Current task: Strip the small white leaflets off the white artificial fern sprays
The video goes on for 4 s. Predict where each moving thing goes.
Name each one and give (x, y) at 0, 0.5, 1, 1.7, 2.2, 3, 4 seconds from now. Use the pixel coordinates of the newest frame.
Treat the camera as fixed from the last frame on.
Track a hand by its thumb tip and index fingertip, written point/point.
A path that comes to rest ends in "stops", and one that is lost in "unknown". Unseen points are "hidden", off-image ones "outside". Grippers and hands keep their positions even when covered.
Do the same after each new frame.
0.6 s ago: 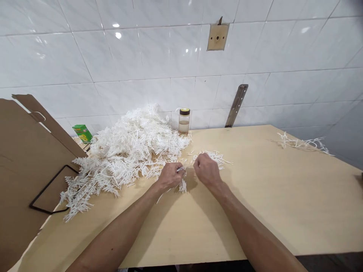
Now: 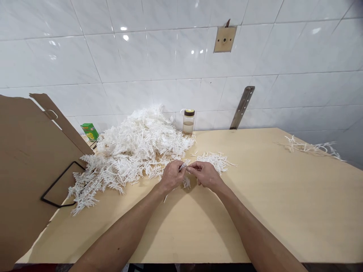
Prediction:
left hand: (184, 168)/(180, 173) (187, 168)/(185, 173) (187, 166)/(182, 172) (187, 162)/(184, 168) (188, 164)/(182, 173) (188, 163)/(184, 171) (186, 163)/(186, 166)
right hand: (188, 168)/(188, 171) (192, 169)/(190, 173) (190, 169)/(190, 175) (194, 168)/(193, 172) (206, 161)/(204, 161) (186, 168)/(188, 174) (191, 167)/(190, 171)

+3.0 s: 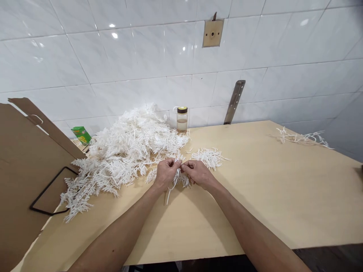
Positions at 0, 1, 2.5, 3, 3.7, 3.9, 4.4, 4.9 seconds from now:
white artificial fern spray: (179, 178) (179, 174) (178, 177) (178, 180) (179, 182) (180, 183) (177, 184) (176, 187)
left hand: (181, 161)/(178, 169) (180, 161)/(179, 164) (180, 165)/(181, 158) (175, 157)/(177, 154) (183, 159)/(181, 163) (185, 163)/(185, 160) stops
right hand: (180, 166)/(183, 172) (186, 164)/(185, 168) (183, 169)/(185, 167) (184, 164)/(183, 167) (186, 167)/(184, 164) (186, 165)/(185, 164) (186, 166)/(184, 168) (182, 167)/(183, 171)

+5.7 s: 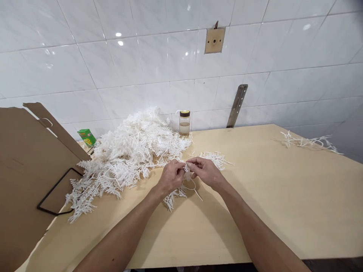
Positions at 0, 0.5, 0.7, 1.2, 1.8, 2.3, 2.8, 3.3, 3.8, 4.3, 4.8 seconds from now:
left hand: (182, 169)/(187, 172) (181, 171)/(186, 169) (182, 171)/(185, 172) (185, 172)/(186, 172) (183, 172)/(185, 171) (184, 173)/(184, 174) (188, 172)/(185, 174) (188, 170)/(184, 174) (190, 171)/(185, 174) (191, 169)/(186, 173) (189, 169)/(186, 172)
right hand: (190, 165)/(187, 164) (190, 167)/(190, 171) (190, 167)/(191, 171) (190, 168)/(190, 170) (190, 168)/(190, 171) (191, 169)/(190, 172) (192, 168)/(192, 171) (192, 168)/(191, 171) (203, 162)/(203, 165) (190, 165)/(188, 165) (189, 170)/(190, 172)

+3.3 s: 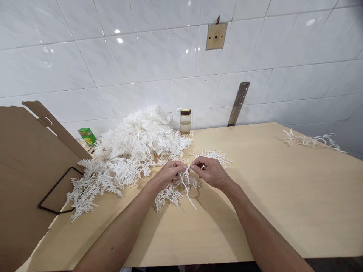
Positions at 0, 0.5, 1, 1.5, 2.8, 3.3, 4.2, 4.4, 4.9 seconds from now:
left hand: (189, 168)/(185, 173) (192, 170)/(186, 173) (192, 167)/(187, 172) (190, 167)/(187, 171) (189, 165)/(186, 170) (191, 165)/(186, 169) (181, 160)/(178, 165) (184, 159)/(181, 165) (187, 161)/(183, 165)
right hand: (193, 167)/(193, 170) (204, 161)/(204, 163) (191, 164)/(189, 164) (190, 168)/(191, 171) (189, 167)/(190, 168) (188, 168)/(192, 173) (187, 170)/(189, 174) (203, 158)/(205, 160) (190, 165)/(188, 166)

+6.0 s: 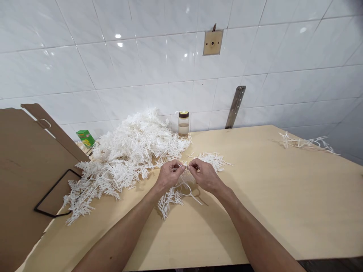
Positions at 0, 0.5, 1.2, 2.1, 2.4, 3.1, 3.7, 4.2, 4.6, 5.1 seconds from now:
left hand: (186, 166)/(183, 169) (185, 165)/(181, 171) (189, 168)/(186, 170) (188, 169)/(183, 173) (188, 170)/(184, 173) (186, 169)/(182, 173) (191, 172)/(191, 176) (186, 174)/(187, 179) (189, 167)/(188, 170) (189, 169)/(183, 166)
right hand: (189, 167)/(190, 170) (195, 167)/(193, 169) (189, 168)/(187, 167) (189, 169)/(187, 170) (189, 169)/(187, 170) (190, 168)/(189, 171) (192, 167)/(187, 165) (192, 172)/(190, 176) (205, 160)/(204, 156) (191, 167)/(190, 166)

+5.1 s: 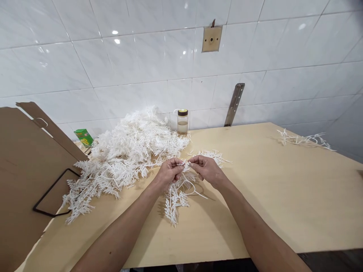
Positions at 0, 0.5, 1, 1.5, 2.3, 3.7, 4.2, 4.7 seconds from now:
white artificial fern spray: (178, 190) (177, 191) (175, 194) (176, 193) (177, 193) (177, 193) (178, 193) (174, 196)
left hand: (188, 167)/(183, 164) (189, 166)/(183, 170) (192, 169)/(184, 172) (188, 165)/(181, 170) (187, 164)/(180, 170) (186, 164)/(181, 170) (185, 162)/(181, 167) (187, 165)/(183, 173)
right hand: (190, 165)/(189, 164) (191, 165)/(188, 167) (202, 161)/(200, 163) (189, 164)/(187, 165) (204, 159)/(204, 158) (207, 160)/(204, 161) (184, 168)/(184, 168) (186, 169)/(187, 172)

